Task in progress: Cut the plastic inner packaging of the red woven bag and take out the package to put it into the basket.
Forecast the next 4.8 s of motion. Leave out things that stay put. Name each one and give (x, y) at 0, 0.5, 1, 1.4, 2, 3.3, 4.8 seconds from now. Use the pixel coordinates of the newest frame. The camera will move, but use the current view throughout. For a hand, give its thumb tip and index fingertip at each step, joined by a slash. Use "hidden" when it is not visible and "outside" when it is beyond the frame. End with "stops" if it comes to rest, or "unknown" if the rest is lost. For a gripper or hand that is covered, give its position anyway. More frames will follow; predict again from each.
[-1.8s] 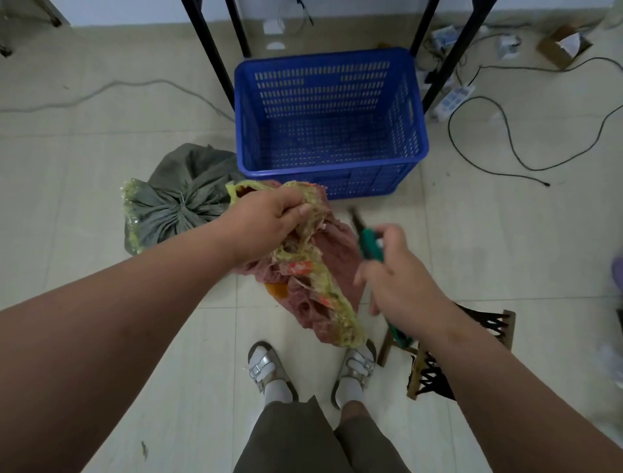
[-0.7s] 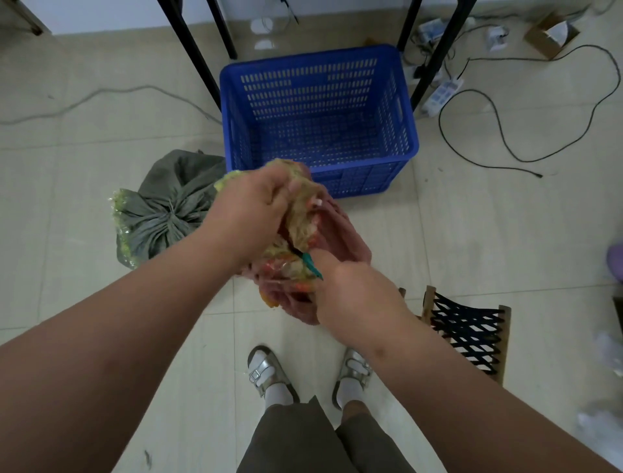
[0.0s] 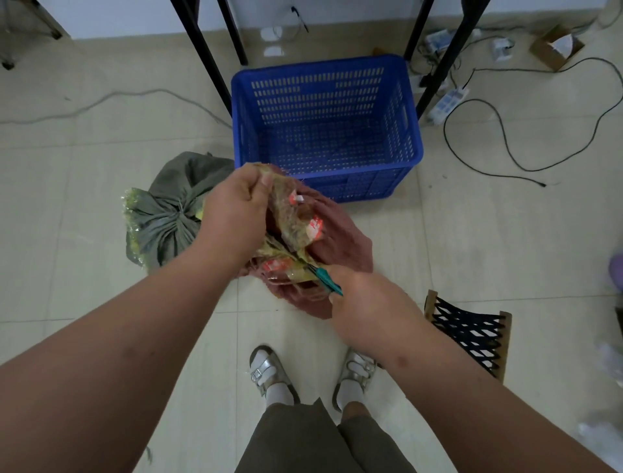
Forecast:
red woven bag: (311, 246) (303, 246) (295, 245) (291, 248) (292, 270) (323, 307) (316, 297)
green utility knife: (328, 281) (356, 296) (439, 308) (480, 290) (365, 301) (380, 307) (400, 314)
left hand: (268, 172)/(271, 193) (260, 140)/(279, 150) (249, 136)/(264, 151) (243, 139)/(260, 152) (253, 131)/(256, 172) (331, 257)/(322, 270) (293, 218)/(290, 231)
right hand: (335, 294)/(321, 274) (365, 306)/(350, 289) (412, 299)/(397, 290) (446, 297)/(442, 295) (321, 308)/(322, 282) (374, 321)/(364, 294) (407, 321)/(384, 296)

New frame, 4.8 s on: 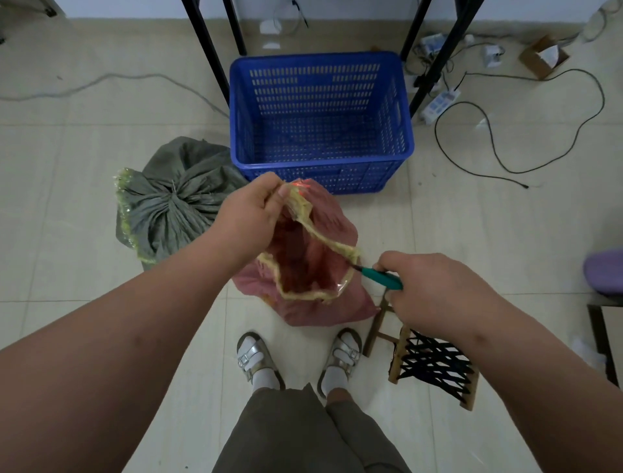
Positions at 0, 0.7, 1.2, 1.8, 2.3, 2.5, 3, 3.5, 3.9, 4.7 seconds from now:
red woven bag: (307, 261) (307, 242) (301, 237) (309, 241) (296, 218) (336, 192) (471, 23) (333, 14) (295, 25) outside
green utility knife: (385, 279) (403, 263) (435, 238) (398, 220) (378, 180) (451, 109) (502, 174) (457, 52) outside outside
left hand: (288, 185)/(284, 199) (279, 162)/(291, 174) (276, 146)/(285, 159) (322, 203)/(298, 196) (328, 291)/(286, 220) (299, 191)/(290, 192) unknown
right hand: (391, 285)/(370, 263) (397, 276)/(376, 250) (433, 253)/(421, 221) (360, 206)/(368, 194) (324, 141)/(343, 132) (399, 62)/(422, 45) (457, 160)/(473, 141) (415, 48)/(444, 20) outside outside

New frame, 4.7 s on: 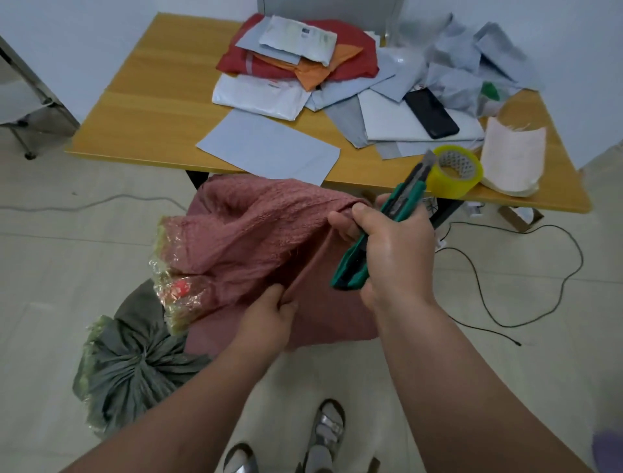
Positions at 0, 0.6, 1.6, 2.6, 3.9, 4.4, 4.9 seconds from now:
red woven bag: (277, 263) (325, 326) (327, 268) (318, 219) (350, 212) (340, 238) (339, 183)
green utility knife: (382, 226) (361, 284) (394, 209) (489, 108) (439, 165) (449, 145) (495, 38)
left hand: (293, 299)/(293, 306) (320, 210)/(324, 230) (302, 240)/(307, 251) (232, 178)/(239, 171) (282, 183)/(297, 192) (266, 183)/(280, 183) (222, 22)/(221, 16)
right hand: (359, 203)/(378, 197) (354, 294)/(358, 283) (371, 224)/(386, 203) (447, 136)/(466, 110) (411, 180)/(416, 150) (425, 165)/(429, 144) (458, 63)/(473, 41)

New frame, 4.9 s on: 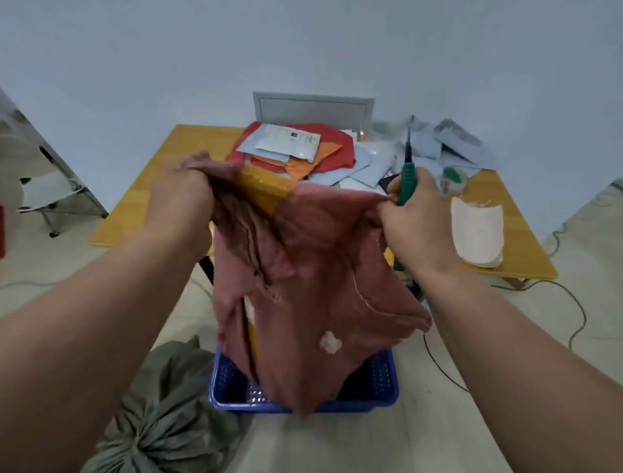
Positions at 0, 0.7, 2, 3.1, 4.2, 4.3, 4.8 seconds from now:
red woven bag: (307, 283) (312, 280) (309, 307) (294, 223) (274, 289) (276, 259) (281, 276)
green utility knife: (408, 182) (432, 170) (343, 181) (436, 159) (391, 246) (440, 184) (394, 213)
left hand: (218, 178)/(219, 168) (203, 183)/(219, 172) (290, 262)/(311, 220) (192, 141)/(188, 128) (229, 251)/(241, 255) (161, 182)/(179, 164) (233, 232)/(235, 225)
right hand: (387, 196)/(393, 184) (405, 173)/(416, 161) (313, 186)/(321, 174) (397, 182)/(401, 162) (368, 249)/(366, 237) (419, 193)/(418, 175) (372, 228)/(375, 216)

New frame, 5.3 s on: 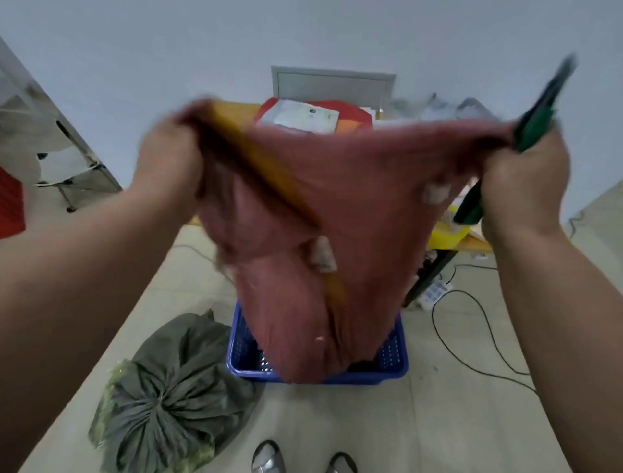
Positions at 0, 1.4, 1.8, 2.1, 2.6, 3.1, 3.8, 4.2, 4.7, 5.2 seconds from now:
red woven bag: (326, 239) (308, 195) (309, 213) (313, 176) (281, 282) (293, 313) (377, 327) (378, 320) (350, 308) (359, 307)
green utility knife: (526, 135) (444, 162) (441, 167) (515, 99) (470, 193) (352, 254) (412, 213) (406, 199) (411, 174) (434, 188)
left hand: (213, 147)/(215, 130) (190, 102)/(204, 120) (243, 122)/(247, 140) (184, 75)/(169, 66) (188, 189)/(210, 187) (263, 168)/(295, 212) (303, 266)/(340, 224) (348, 244)/(346, 160) (323, 206)/(315, 210) (329, 160)/(333, 126)
right hand: (490, 149)/(500, 122) (423, 160)/(422, 142) (409, 173)/(413, 161) (471, 112)/(479, 90) (418, 170)/(427, 181) (289, 223)/(312, 245) (365, 272)/(348, 249) (366, 242)/(357, 221) (386, 186)/(409, 203) (371, 190)/(377, 171)

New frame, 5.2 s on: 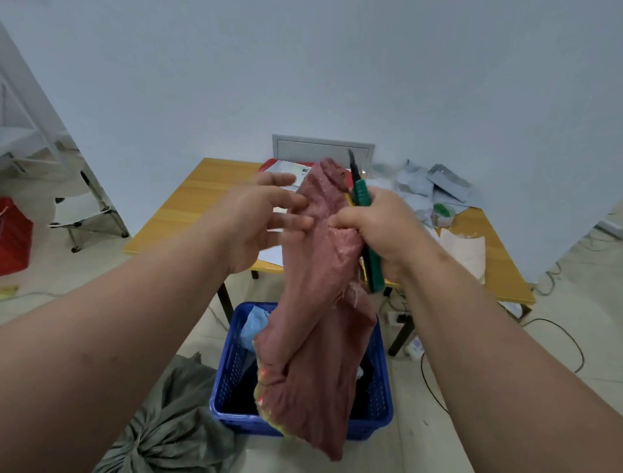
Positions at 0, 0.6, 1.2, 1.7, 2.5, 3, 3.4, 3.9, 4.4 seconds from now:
red woven bag: (316, 307) (279, 338) (200, 376) (96, 441) outside outside outside outside outside
green utility knife: (366, 224) (366, 196) (247, 325) (136, 397) (106, 458) outside outside outside outside
left hand: (298, 205)/(304, 183) (274, 255)/(267, 259) (159, 305)/(176, 336) (120, 364)/(118, 345) (65, 426)/(49, 389) outside outside outside outside
right hand: (325, 225)/(329, 212) (318, 197)/(331, 178) (213, 300)/(203, 300) (62, 378)/(123, 352) (61, 409)/(92, 416) outside outside outside outside

